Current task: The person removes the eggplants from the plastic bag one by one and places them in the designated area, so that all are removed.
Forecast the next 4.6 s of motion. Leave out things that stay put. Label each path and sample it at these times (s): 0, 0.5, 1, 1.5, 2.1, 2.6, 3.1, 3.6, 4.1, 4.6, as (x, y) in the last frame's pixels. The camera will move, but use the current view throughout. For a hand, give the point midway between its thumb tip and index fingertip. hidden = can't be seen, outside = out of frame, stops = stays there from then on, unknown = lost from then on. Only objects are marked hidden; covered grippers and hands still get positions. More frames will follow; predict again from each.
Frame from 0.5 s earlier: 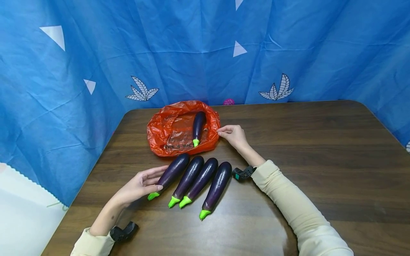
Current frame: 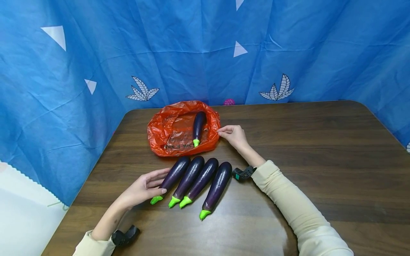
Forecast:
purple eggplant with green stem: (199, 127) (199, 127) (199, 127) (199, 127) (199, 127) (199, 128) (197, 128) (192, 126) (181, 132) (160, 157)
left hand: (166, 180) (167, 179) (166, 148) (187, 116) (198, 122) (198, 122) (196, 123) (191, 121) (178, 129) (156, 154)

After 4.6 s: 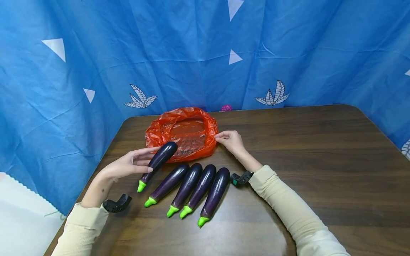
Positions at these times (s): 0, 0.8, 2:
purple eggplant with green stem: (158, 163) (152, 183) (152, 185)
left hand: (153, 159) (147, 180) (144, 179)

